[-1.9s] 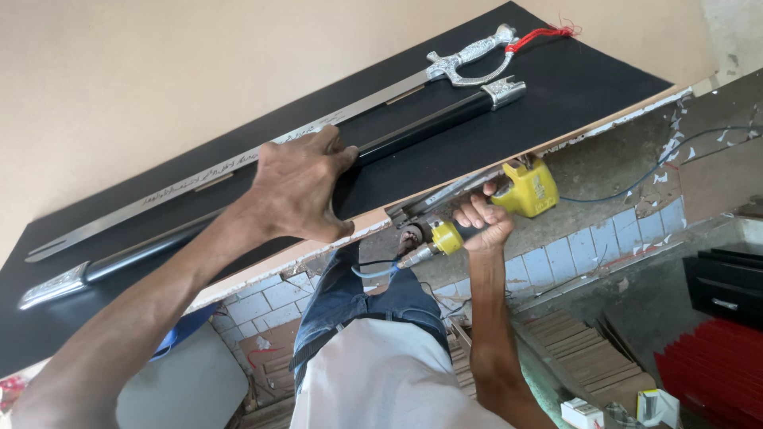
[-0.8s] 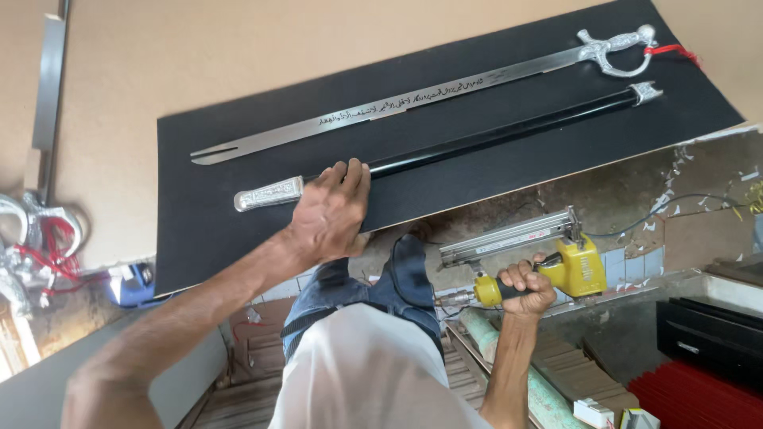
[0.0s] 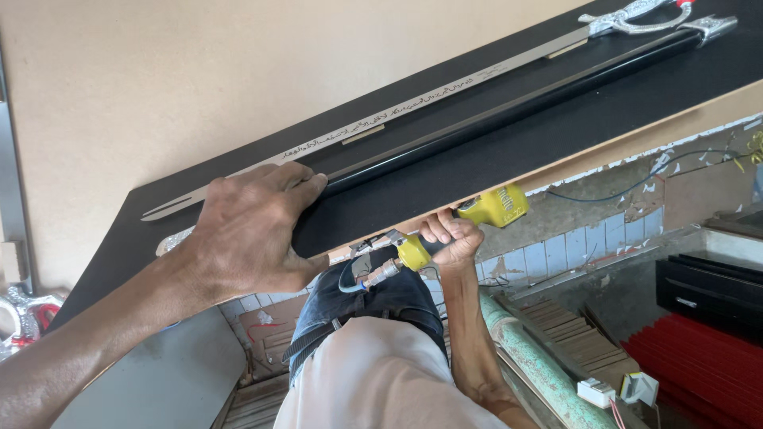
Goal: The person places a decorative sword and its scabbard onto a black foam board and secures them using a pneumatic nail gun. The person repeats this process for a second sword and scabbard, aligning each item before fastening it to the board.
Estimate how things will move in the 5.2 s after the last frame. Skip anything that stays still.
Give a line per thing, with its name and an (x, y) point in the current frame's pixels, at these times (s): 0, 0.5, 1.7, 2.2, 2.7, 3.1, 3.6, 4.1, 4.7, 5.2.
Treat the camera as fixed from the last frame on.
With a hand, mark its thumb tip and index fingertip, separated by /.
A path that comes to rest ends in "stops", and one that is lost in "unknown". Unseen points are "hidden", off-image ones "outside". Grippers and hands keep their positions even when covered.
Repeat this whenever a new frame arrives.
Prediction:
black foam board: (429, 149) (412, 143) (388, 153) (355, 170) (344, 174) (350, 168) (387, 173) (376, 163) (369, 138) (367, 145)
silver sword with red tassel: (429, 98) (415, 103) (389, 112) (350, 127) (336, 149) (343, 138) (380, 138) (383, 130) (365, 110) (367, 120)
black scabbard with silver ends: (453, 136) (441, 144) (426, 150) (390, 164) (377, 181) (385, 171) (417, 175) (407, 187) (380, 171) (382, 181)
yellow pneumatic nail gun: (463, 217) (439, 224) (348, 269) (279, 314) (150, 397) (123, 411) (155, 396) (501, 317) (630, 284) (629, 278)
left hand: (316, 256)/(313, 178) (320, 258)/(316, 180) (320, 260)/(308, 188) (308, 266)/(281, 217) (303, 246)/(293, 233) (331, 237)/(318, 221) (338, 253)/(332, 228) (372, 229)/(356, 189) (395, 177)/(375, 166) (390, 191)/(369, 175)
right hand: (456, 228)/(457, 217) (452, 233)/(456, 234) (401, 262)/(396, 243) (373, 273)/(368, 252) (327, 293)/(314, 273) (312, 299)/(301, 278) (325, 301)/(316, 281) (520, 302)/(525, 296) (587, 275)/(594, 265) (595, 266)/(603, 257)

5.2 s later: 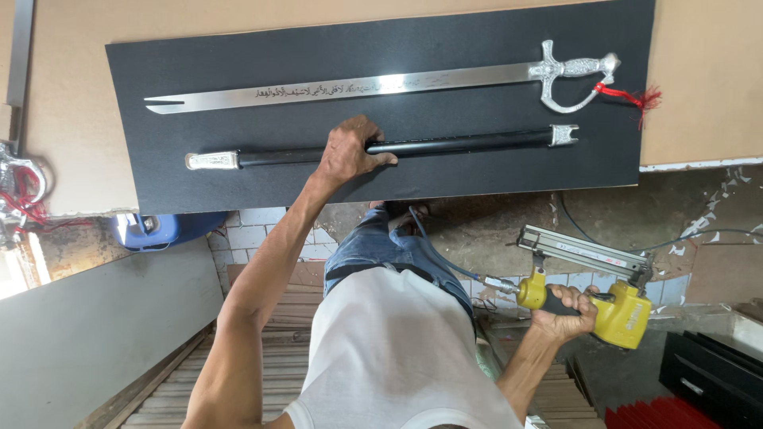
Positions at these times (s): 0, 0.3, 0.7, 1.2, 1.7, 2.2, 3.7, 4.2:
black foam board: (381, 110) (377, 105) (373, 106) (341, 106) (372, 87) (387, 96) (722, 209) (711, 280)
silver sword with red tassel: (387, 85) (383, 82) (377, 86) (349, 78) (378, 54) (388, 73) (732, 209) (722, 270)
black scabbard with silver ends: (387, 149) (384, 148) (380, 154) (350, 144) (375, 120) (377, 134) (700, 233) (693, 293)
yellow pneumatic nail gun: (590, 296) (577, 293) (642, 307) outside outside stops
left hand: (392, 161)/(376, 139) (386, 161)/(383, 137) (387, 168)/(384, 141) (377, 155)/(360, 136) (395, 59)/(373, 30) (411, 50)/(389, 18) (531, 152)/(535, 142) (440, 151)/(441, 145)
right hand: (583, 297)/(595, 291) (586, 305)/(595, 302) (657, 323)/(668, 320) (738, 168)/(729, 162) (653, 110)/(667, 103) (586, 149)/(592, 130) outside (747, 312)/(758, 322)

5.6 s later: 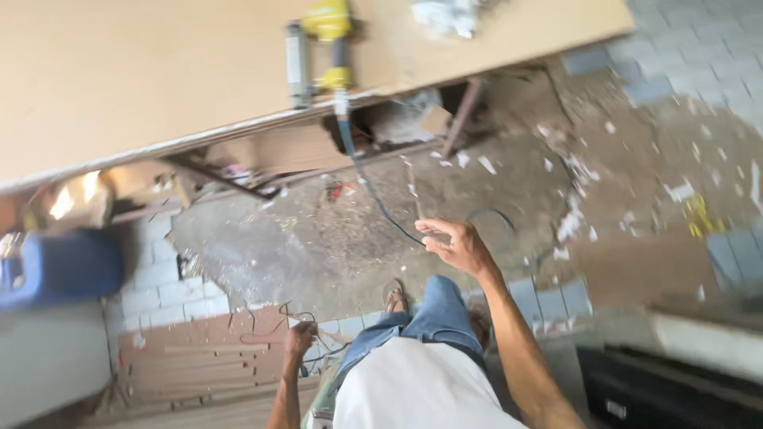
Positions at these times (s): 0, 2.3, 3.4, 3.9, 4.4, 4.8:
black foam board: hidden outside (29, 293) (16, 265) stops
left hand: (319, 318)/(321, 316) outside (158, 278)/(147, 262) (97, 229)/(56, 199) outside (10, 318)/outside
right hand: (427, 247)/(422, 229) (55, 356)/(31, 352) (316, 242)/(313, 235) (208, 258)/(206, 240) (192, 272)/(192, 257) (133, 294)/(126, 283)

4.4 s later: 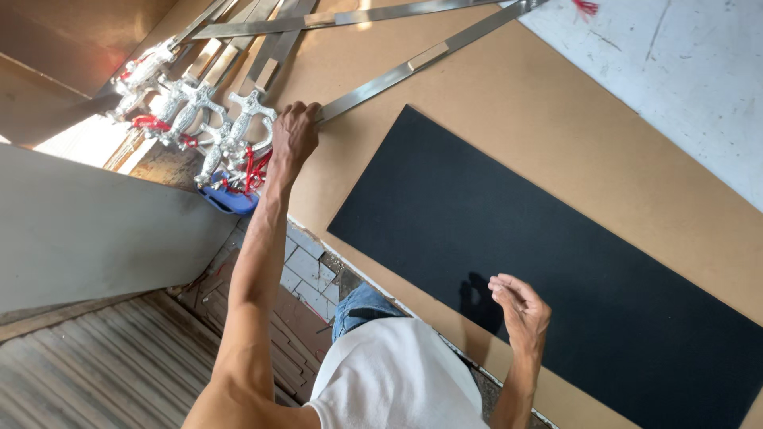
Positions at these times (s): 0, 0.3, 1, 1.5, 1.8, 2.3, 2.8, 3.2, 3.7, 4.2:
silver sword with red tassel: (387, 81) (402, 111) (568, 207) (624, 224) (639, 232) (643, 237) (651, 237) (670, 238) (693, 249) (653, 235)
left hand: (318, 125)/(318, 110) (343, 173)/(343, 157) (512, 218)/(534, 220) (522, 244)/(527, 252) (515, 301)/(529, 306) (519, 330)/(538, 321) (519, 332)/(511, 336) (511, 309)/(507, 318) (493, 270)/(489, 261) (455, 244)/(458, 229)
right hand: (496, 288)/(501, 276) (460, 262)/(461, 249) (498, 283)/(478, 263) (541, 287)/(535, 282) (569, 286)/(554, 273) (576, 289)/(559, 275) (575, 287)/(563, 273) (582, 291)/(571, 270) (543, 286)/(547, 271) (490, 277)/(516, 255)

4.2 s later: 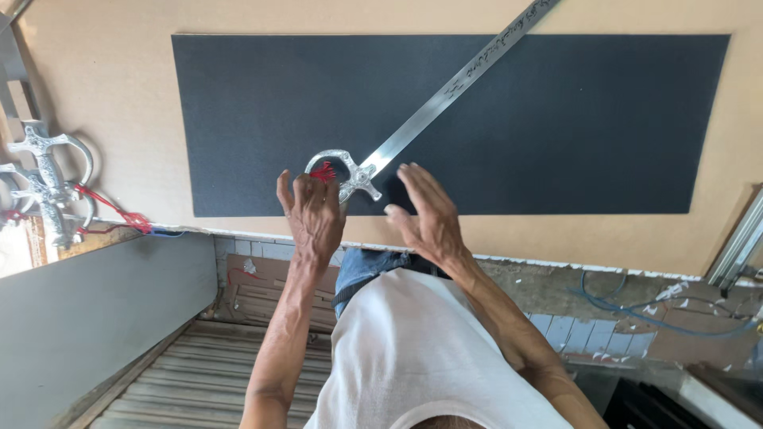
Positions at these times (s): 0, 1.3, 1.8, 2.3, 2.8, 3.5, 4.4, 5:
black foam board: (447, 125) (447, 125) (447, 125) (447, 125) (427, 135) (440, 134) stops
silver sword with red tassel: (453, 89) (427, 55) (407, 114) (417, 180) (435, 163) (441, 149) (439, 158) (433, 163)
left hand: (344, 200)/(333, 186) (270, 144)/(256, 133) (184, 131)/(183, 118) (239, 205)/(223, 179) (210, 184)/(193, 164) (213, 168)/(201, 142) (223, 162)/(204, 143) (228, 168)/(201, 147)
right hand: (385, 211)/(395, 174) outside (546, 120)/(545, 102) (517, 181)/(518, 167) (664, 200)/(704, 178) (648, 160)/(670, 136) (646, 177)/(660, 156) (643, 177)/(652, 165)

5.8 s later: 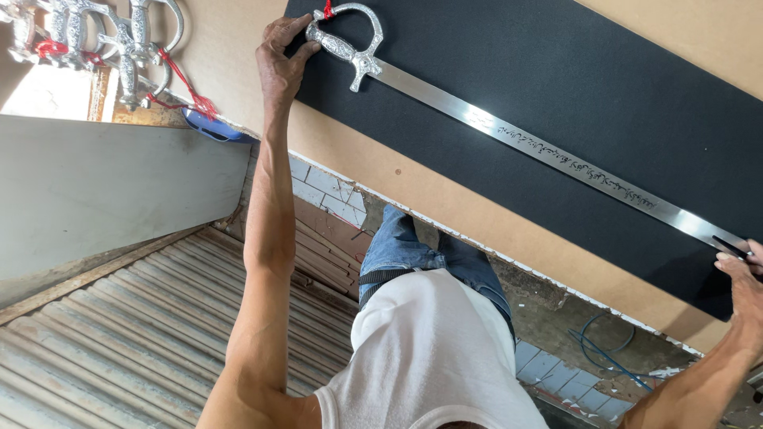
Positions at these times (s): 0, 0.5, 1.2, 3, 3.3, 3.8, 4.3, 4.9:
yellow pneumatic nail gun: outside outside outside (534, 334) (532, 319) (514, 300) (485, 237) (437, 177)
black foam board: (536, 131) (536, 131) (536, 131) (577, 140) (565, 137) (558, 135) (555, 121) (538, 118)
silver sword with red tassel: (519, 141) (524, 120) (530, 122) (588, 166) (584, 151) (574, 159) (566, 124) (559, 111)
left hand: (320, 49)/(309, 19) (324, 42)/(324, 8) (308, 41)/(309, 4) (530, 67)/(532, 8) (411, 179)/(431, 114) (396, 172)/(426, 117) (399, 133)/(440, 79) (405, 142)/(449, 73)
right hand: (717, 253)/(744, 237) (742, 247)/outside (726, 231)/(760, 217) (509, 343)/(530, 331) (511, 326)/(530, 309) (487, 308)/(505, 288) (459, 259)/(472, 232) (421, 202)/(426, 179)

